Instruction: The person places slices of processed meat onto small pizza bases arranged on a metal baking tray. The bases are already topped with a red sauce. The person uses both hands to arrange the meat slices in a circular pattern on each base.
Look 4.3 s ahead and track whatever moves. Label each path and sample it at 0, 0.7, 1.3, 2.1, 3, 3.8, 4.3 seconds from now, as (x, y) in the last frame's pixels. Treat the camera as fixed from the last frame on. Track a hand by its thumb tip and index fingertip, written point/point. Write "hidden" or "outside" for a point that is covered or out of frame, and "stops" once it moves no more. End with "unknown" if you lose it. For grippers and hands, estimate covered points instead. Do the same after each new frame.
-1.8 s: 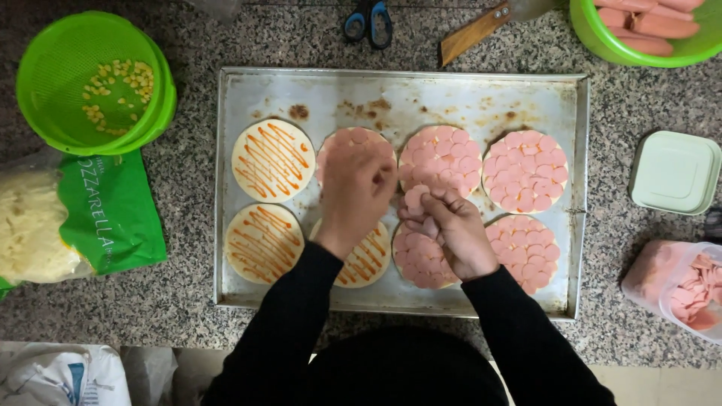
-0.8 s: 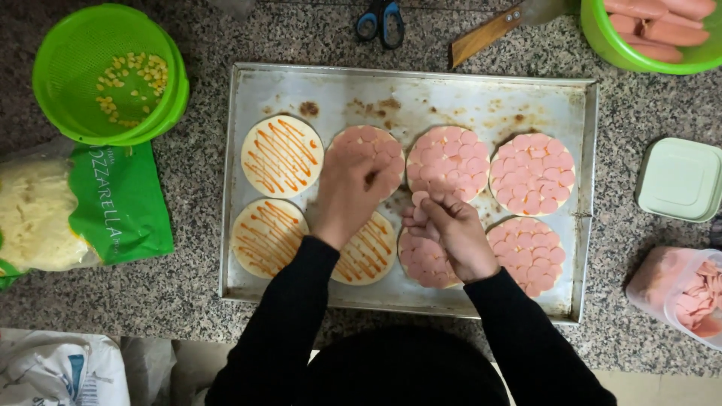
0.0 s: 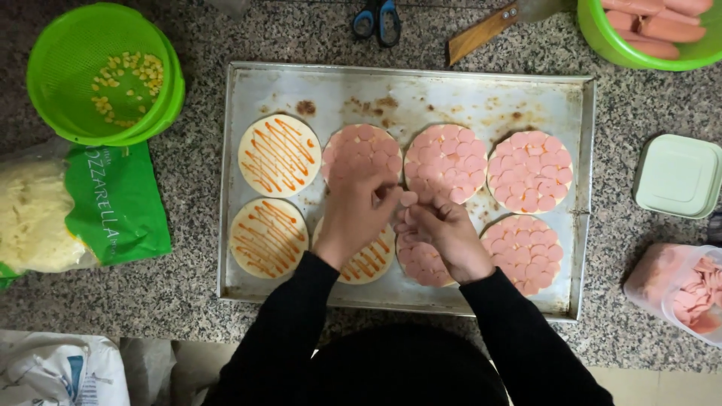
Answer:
handful of pink meat slices: (413, 214) (411, 222) (403, 232) (390, 253) (409, 250) (411, 252) hidden
round pink meat slice: hidden hidden hidden (385, 245) (351, 209) stops
left hand: (403, 194)/(397, 195) (376, 179)/(369, 185) (383, 213)/(380, 208) (382, 250)/(379, 251) (359, 213)/(343, 225) (407, 266)/(407, 252) (343, 232)/(339, 228)
right hand: (409, 207)/(404, 203) (409, 221)/(404, 196) (402, 222)/(398, 214) (386, 251)/(383, 243) (406, 236)/(396, 236) (435, 213)/(412, 204) (428, 221)/(398, 220)

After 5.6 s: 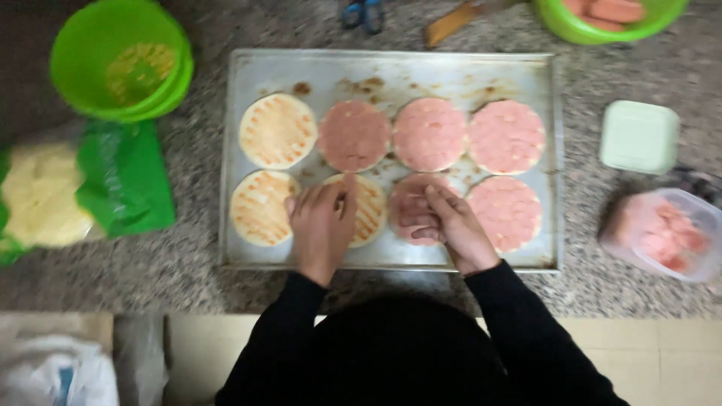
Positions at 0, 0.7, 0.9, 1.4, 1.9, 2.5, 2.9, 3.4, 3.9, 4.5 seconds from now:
handful of pink meat slices: hidden hidden hidden (678, 234) (712, 235) (470, 251) (389, 239) (398, 229) (399, 229) (390, 225)
left hand: (354, 191)/(347, 199) (490, 250)/(482, 256) (519, 268)/(510, 272) (533, 285)/(519, 284) (541, 289)/(529, 286) (460, 250)/(459, 242) (373, 237)/(372, 236) (338, 223)/(334, 228) (349, 212)/(341, 214) (350, 211)/(344, 217)
right hand: (426, 189)/(412, 191) (676, 247)/(676, 237) (649, 255)/(660, 250) (664, 248)/(665, 243) (709, 237)/(699, 226) (470, 240)/(463, 238) (388, 230)/(384, 232) (393, 220)/(389, 222) (393, 217)/(393, 217) (390, 222)/(382, 214)

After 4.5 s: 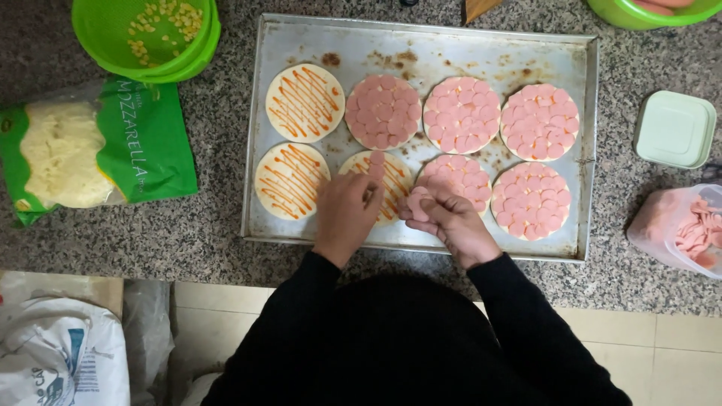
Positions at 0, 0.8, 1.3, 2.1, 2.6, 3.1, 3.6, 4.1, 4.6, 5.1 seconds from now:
handful of pink meat slices: (420, 204) (423, 210) (432, 210) (418, 223) (425, 222) (426, 222) (421, 216) (412, 217) (411, 207) (412, 195)
left hand: (381, 188)/(374, 193) (358, 198)/(351, 205) (373, 198)/(365, 213) (406, 216)/(398, 210) (376, 216)/(366, 221) (374, 212)/(361, 223) (414, 218)/(413, 204) (405, 210)/(398, 208) (371, 181)/(362, 183) (366, 159)/(358, 159)
right hand: (421, 201)/(411, 193) (411, 204)/(411, 205) (423, 198)/(421, 207) (421, 214)/(408, 194) (425, 210)/(406, 195) (427, 207)/(407, 197) (427, 193)/(410, 182) (418, 191)/(405, 179) (400, 198)/(396, 192) (408, 186)/(403, 180)

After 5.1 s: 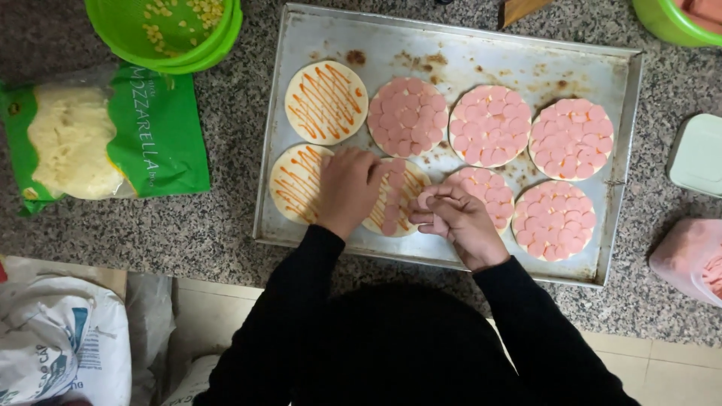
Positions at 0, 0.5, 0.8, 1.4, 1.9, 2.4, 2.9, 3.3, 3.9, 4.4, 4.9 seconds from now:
handful of pink meat slices: (431, 209) (432, 210) (427, 204) (421, 211) (424, 210) (419, 211) (419, 212) (414, 213) (419, 218) (419, 212) (408, 219)
left hand: (386, 168)/(376, 167) (386, 165)/(371, 167) (408, 174)/(395, 175) (390, 191)/(385, 189) (368, 174)/(358, 179) (371, 172)/(354, 183) (371, 172)/(354, 182) (402, 196)/(398, 187) (351, 183)/(346, 184) (360, 186)/(349, 193) (397, 206)/(396, 202)
right hand: (427, 200)/(421, 191) (428, 195)/(421, 191) (427, 188)/(417, 183) (416, 194)/(402, 192) (420, 195)/(403, 181) (412, 198)/(406, 198) (411, 198)/(406, 199) (412, 197)/(401, 200) (415, 202)/(399, 189) (411, 199)/(407, 197) (400, 210)/(391, 203)

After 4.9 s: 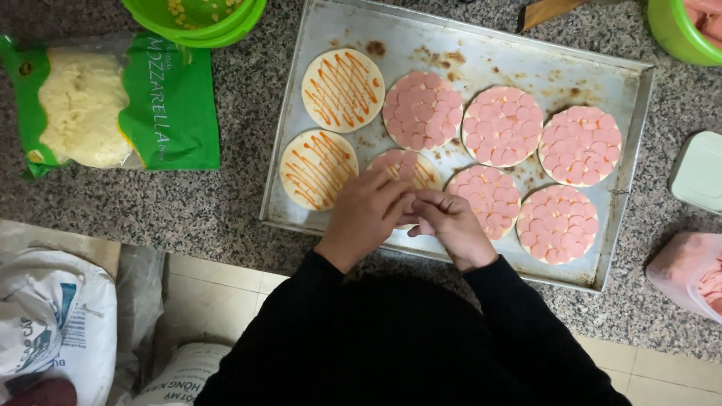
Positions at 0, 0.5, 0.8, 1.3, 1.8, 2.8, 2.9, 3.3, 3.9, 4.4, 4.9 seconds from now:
left hand: (411, 197)/(410, 192) (359, 187)/(352, 192) (372, 189)/(362, 193) (370, 190)/(358, 198) (375, 189)/(368, 197) (396, 206)/(390, 206) (398, 205)/(392, 202) (405, 219)/(404, 215) (374, 201)/(364, 210) (372, 201)/(361, 211) (366, 201)/(361, 199)
right hand: (411, 203)/(402, 196) (416, 202)/(409, 199) (415, 205)/(408, 200) (412, 205)/(408, 198) (415, 203)/(407, 201) (408, 207)/(398, 203) (408, 208)/(399, 204) (410, 205)/(406, 206) (424, 196)/(415, 198) stops

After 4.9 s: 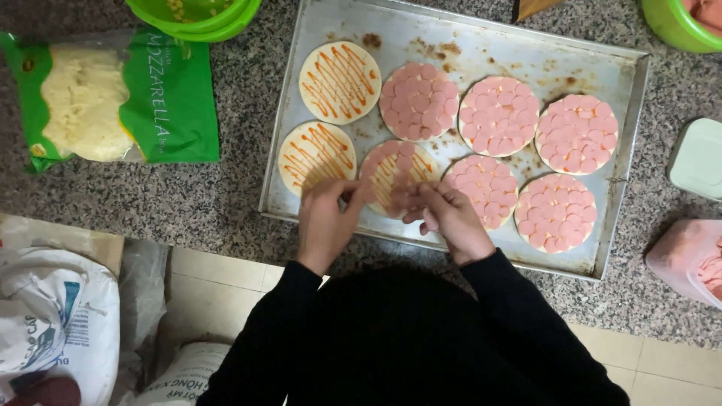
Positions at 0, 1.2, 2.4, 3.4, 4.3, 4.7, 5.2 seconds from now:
left hand: (364, 191)/(359, 190) (391, 202)/(374, 210) (413, 196)/(417, 186) (399, 157)/(386, 159) (381, 176)/(377, 173) (397, 176)/(389, 178) (395, 167)/(382, 171)
right hand: (421, 186)/(408, 189) (452, 167)/(424, 162) (420, 185)/(410, 192) (432, 176)/(428, 183) (423, 187)/(415, 185) (429, 196)/(427, 178) (427, 194)/(435, 178)

